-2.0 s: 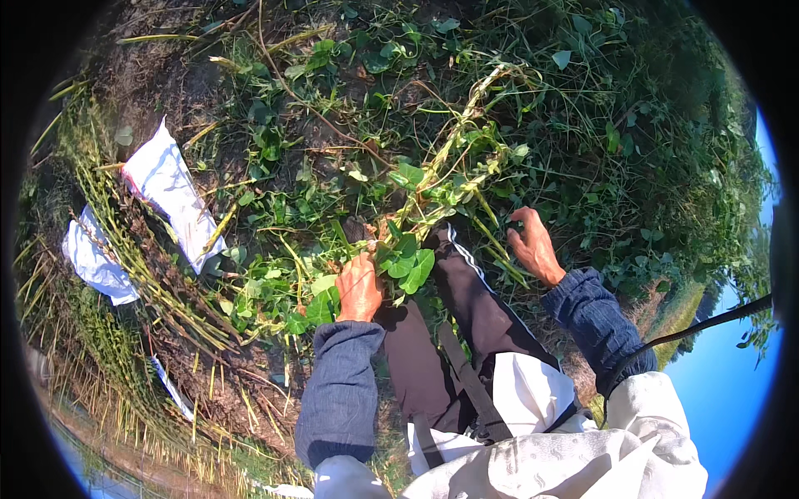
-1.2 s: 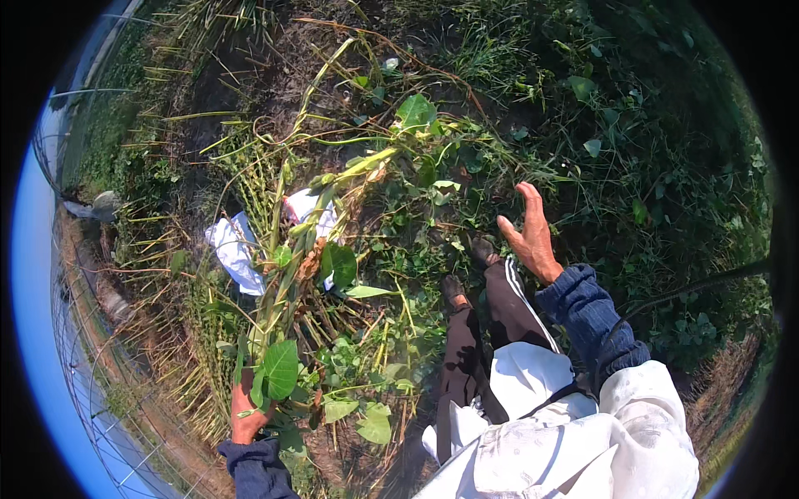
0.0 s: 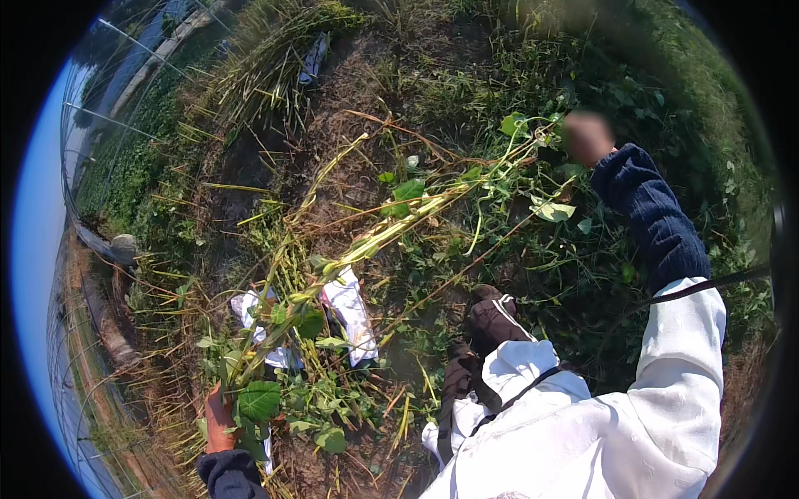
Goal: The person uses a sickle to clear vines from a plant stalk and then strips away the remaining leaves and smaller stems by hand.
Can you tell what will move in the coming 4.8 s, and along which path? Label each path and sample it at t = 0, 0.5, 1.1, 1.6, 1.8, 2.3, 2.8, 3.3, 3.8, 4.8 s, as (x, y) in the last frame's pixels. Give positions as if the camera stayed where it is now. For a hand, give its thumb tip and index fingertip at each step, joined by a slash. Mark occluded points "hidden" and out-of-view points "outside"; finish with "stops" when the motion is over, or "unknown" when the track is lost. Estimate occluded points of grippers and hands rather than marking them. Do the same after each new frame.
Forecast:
long yellow-green plant stalk with pods: (331, 268) (252, 257) (256, 290) (385, 317) (412, 322) (412, 336) (412, 360) (404, 377) (393, 419) (381, 447)
twining vine with broad green leaves: (293, 362) (341, 317) (329, 235) (374, 268) (395, 281) (391, 287) (396, 313) (396, 313) (395, 327) (366, 321)
thin vine strand with small leaves: (531, 168) (648, 150) (558, 212) (530, 164) (533, 181) (503, 91) hidden hidden hidden hidden
left hand: (244, 400)/(236, 380) (285, 314)/(282, 318) (227, 282)/(231, 282) (370, 360)/(370, 353) (399, 348)/(403, 343) (413, 306)/(417, 308) (402, 405)/(389, 402) (393, 407)/(389, 401) (377, 441)/(365, 437) (307, 456)/(311, 453)
right hand: (570, 128)/(570, 130) (643, 145)/(647, 154) (611, 167)/(603, 170) (583, 122)/(575, 127) (572, 125)/(566, 130) (534, 40)/(532, 43) (503, 55)/(494, 69) (442, 299)/(418, 298) (397, 397)/(396, 390) (391, 417)/(383, 408)

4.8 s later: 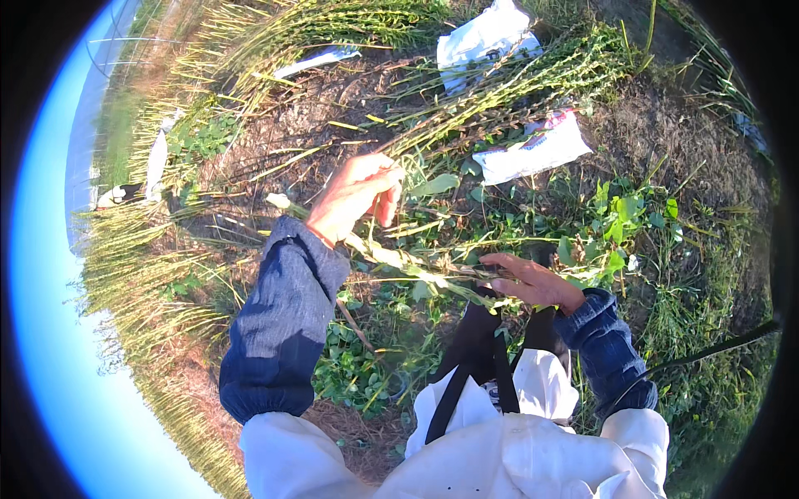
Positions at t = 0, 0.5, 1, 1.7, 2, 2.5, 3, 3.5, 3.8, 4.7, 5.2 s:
long yellow-green plant stalk with pods: (431, 272) (412, 249) (405, 214) (453, 296) (428, 220) (437, 224) (424, 253) (429, 271) (427, 276) (447, 282) (458, 285)
twining vine with broad green leaves: (599, 237) (580, 215) (604, 202) (631, 227) (644, 233) (627, 226) (630, 236) (632, 250) (615, 255) (525, 287) (515, 282)
left hand: (400, 175)/(405, 180) (272, 160)/(294, 95) (164, 368)/(188, 373) (161, 274)/(182, 259) (175, 374)/(191, 362) (257, 368)/(261, 345) (443, 272)/(432, 259) (444, 283)/(439, 266) (452, 290)/(446, 277) (459, 301)/(447, 286) (457, 300)/(449, 286)
right hand: (494, 293)/(491, 266) (444, 274)/(447, 235) (468, 242)/(483, 249) (509, 304)/(539, 304) (482, 248)/(515, 260) (486, 254)/(488, 232) (493, 267)/(479, 240) (469, 286)/(470, 273) (465, 277)/(469, 263) (478, 291)/(478, 282) (481, 287)/(466, 268)

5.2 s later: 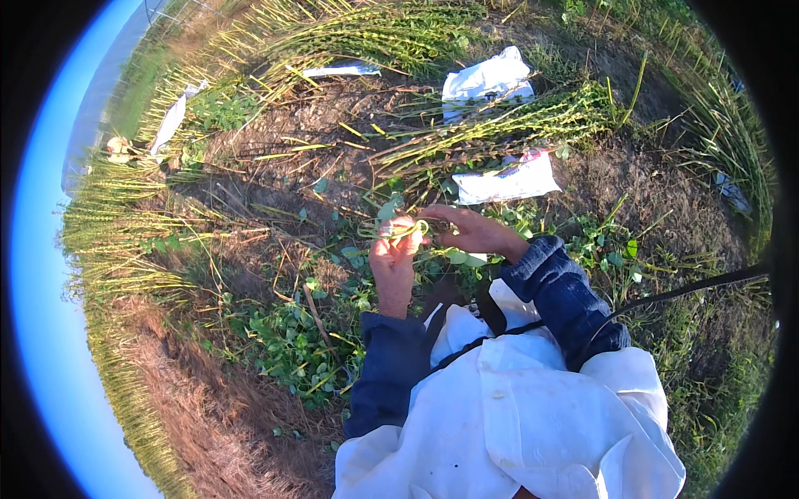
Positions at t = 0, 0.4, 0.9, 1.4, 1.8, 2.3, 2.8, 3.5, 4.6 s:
long yellow-green plant stalk with pods: (418, 228) (408, 228) (399, 254) (407, 247) (398, 212) (396, 211) (402, 183) (389, 189) (417, 241)
twining vine with broad green leaves: (468, 256) (467, 258) (465, 266) (464, 276) (454, 254) (472, 243) (476, 224) (455, 210) (466, 236)
left hand: (415, 233)/(411, 222) (358, 232)/(366, 215) (341, 206)/(361, 215) (316, 224)/(334, 223) (311, 256)/(331, 245) (367, 206)/(374, 204) (321, 164)/(330, 163) (326, 173)/(339, 174) (406, 202)/(417, 192)
right hand: (437, 239)/(427, 223) (421, 235)/(423, 229) (414, 258)/(422, 262) (430, 242)/(424, 243) (416, 215)/(409, 211) (420, 222)/(416, 214) (441, 307)/(430, 300) (490, 150)/(484, 150) (444, 212)/(436, 230)

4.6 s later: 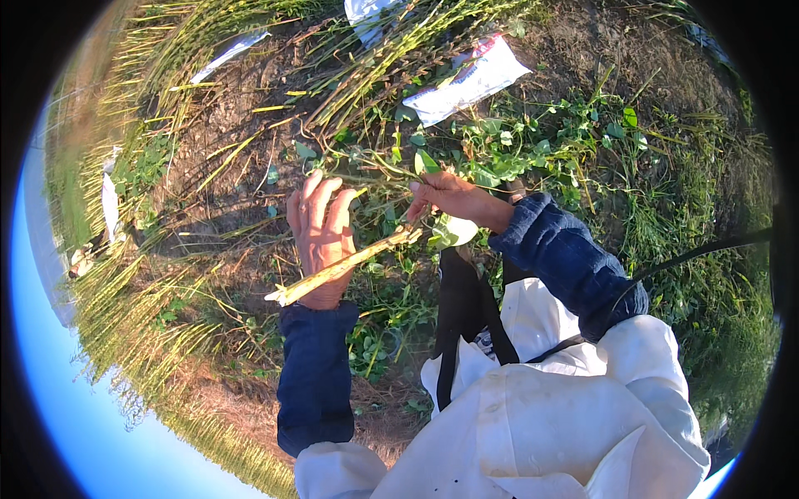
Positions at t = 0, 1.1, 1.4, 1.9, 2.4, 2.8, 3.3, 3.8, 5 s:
long yellow-green plant stalk with pods: (393, 240) (369, 174) (365, 186) (374, 218) (377, 220) (395, 242) (411, 203) (428, 195) (437, 209)
twining vine with broad green leaves: (447, 206) (446, 182) (446, 166) (452, 166) (463, 159) (449, 166) (498, 160) (511, 169) (502, 209)
left hand: (357, 211)/(363, 195) (352, 174)/(348, 170) (360, 189)/(356, 179) (387, 212)/(383, 208) (383, 219)/(378, 213) (425, 229)/(422, 227) (371, 219)/(375, 217) (388, 197)/(390, 199) (416, 217)/(413, 218)
right hand: (407, 191)/(408, 211) (484, 242)/(468, 263) (454, 218)/(459, 217) (355, 214)/(356, 204) (425, 193)/(430, 172) (414, 220)/(416, 214) (547, 174)/(542, 179) (553, 222)/(561, 224) (581, 283)/(579, 282)

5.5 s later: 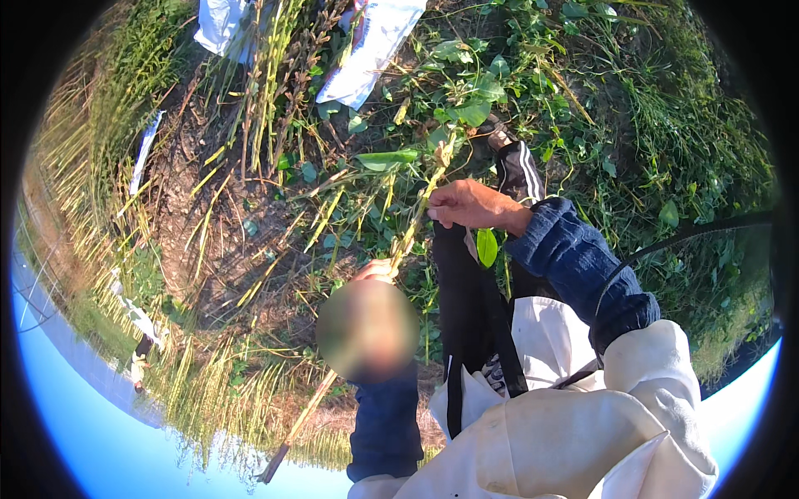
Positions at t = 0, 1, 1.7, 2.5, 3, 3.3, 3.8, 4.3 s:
long yellow-green plant stalk with pods: (397, 258) (489, 283) (387, 237) (389, 228) (403, 228) (403, 237) (408, 275) (420, 291)
twining vine with broad green leaves: (452, 162) (457, 146) (459, 144) (468, 143) (454, 137) (486, 143) (461, 145) (467, 142)
left hand: (393, 288)/(387, 279) (485, 307)/(501, 292) (363, 245)/(363, 237) (361, 245)/(357, 236) (337, 273)/(338, 259) (337, 278)/(336, 268) (388, 304)/(380, 289) (405, 315)/(395, 297)
right hand: (434, 213)/(440, 210) (414, 197)/(404, 183) (433, 202)/(409, 193) (439, 217)/(433, 217) (425, 225)/(428, 228) (389, 240)/(391, 248) (417, 223)/(437, 211) (438, 244)/(445, 238)

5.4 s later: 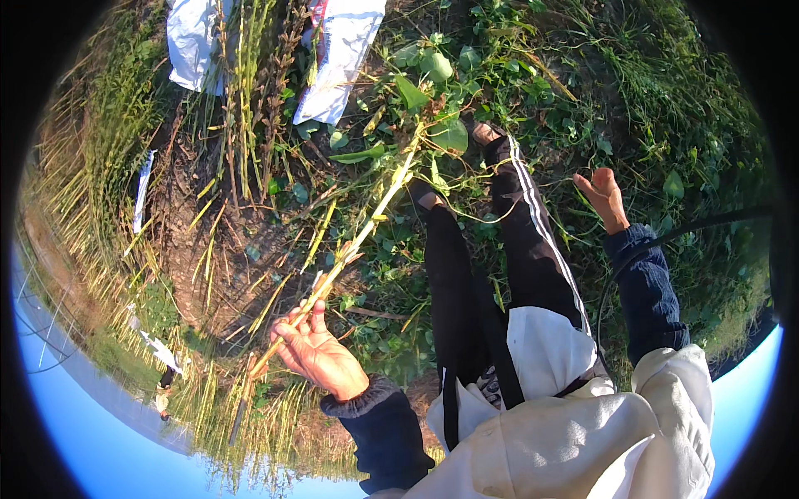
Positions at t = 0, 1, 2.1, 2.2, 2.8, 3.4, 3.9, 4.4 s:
long yellow-green plant stalk with pods: (365, 233) (385, 259) outside outside outside hidden hidden hidden
twining vine with broad green leaves: (434, 125) (406, 100) outside outside (594, 440) (741, 296) hidden outside
left hand: (279, 331)/(291, 319) (297, 376)/(299, 359) outside outside unknown
right hand: (574, 176)/(589, 182) (414, 109)/(412, 121) unknown

